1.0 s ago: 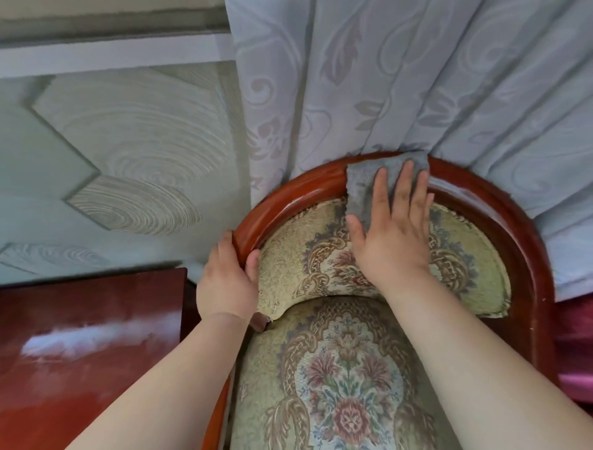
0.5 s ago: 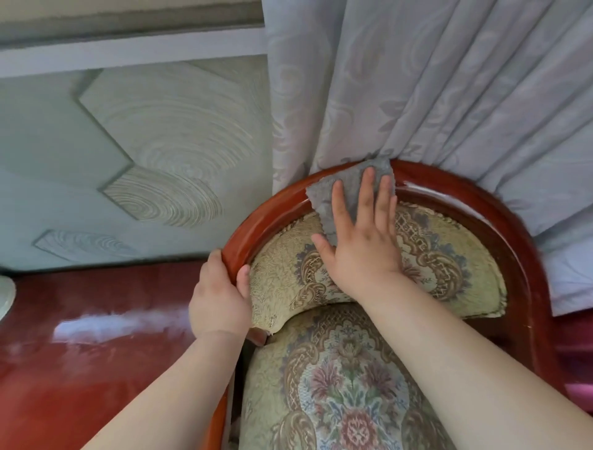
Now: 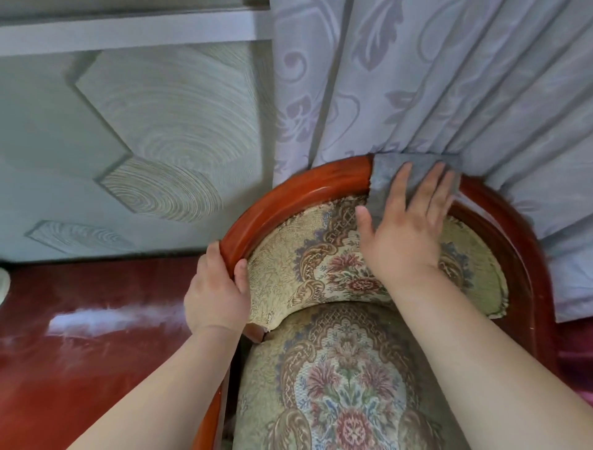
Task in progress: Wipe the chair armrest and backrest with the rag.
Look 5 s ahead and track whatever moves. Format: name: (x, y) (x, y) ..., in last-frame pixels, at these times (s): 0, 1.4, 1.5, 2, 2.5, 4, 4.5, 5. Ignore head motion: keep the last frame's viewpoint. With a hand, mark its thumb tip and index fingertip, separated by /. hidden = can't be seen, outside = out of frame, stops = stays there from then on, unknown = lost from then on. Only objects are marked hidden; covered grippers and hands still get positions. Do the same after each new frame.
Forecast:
gray cleaning rag: (413, 186) (483, 227) (507, 250) (500, 245) (518, 280) outside hidden hidden
left hand: (240, 260)/(216, 246) (418, 180)/(403, 161) (422, 177)/(407, 158) (422, 176)/(403, 155) (465, 218)/(473, 187) (559, 302)/(518, 269) unknown
right hand: (364, 205)/(410, 168) (442, 243)/(493, 211) (462, 256)/(524, 240) (459, 258)/(512, 233) (478, 300)/(534, 270) outside unknown

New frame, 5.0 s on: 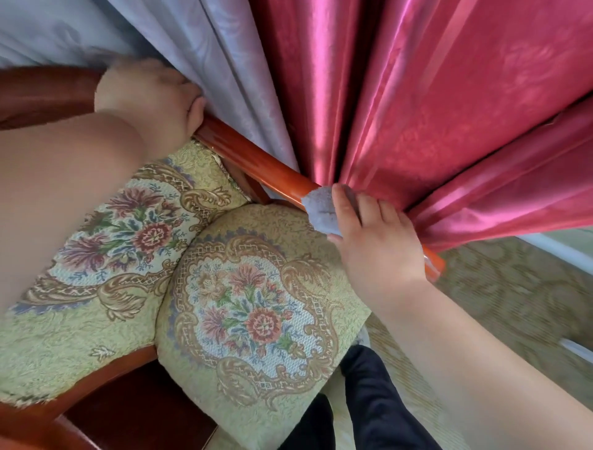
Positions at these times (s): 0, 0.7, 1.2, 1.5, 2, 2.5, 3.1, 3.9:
gray cleaning rag: hidden (383, 243) (426, 257) (388, 234) (373, 229) (290, 207) outside outside

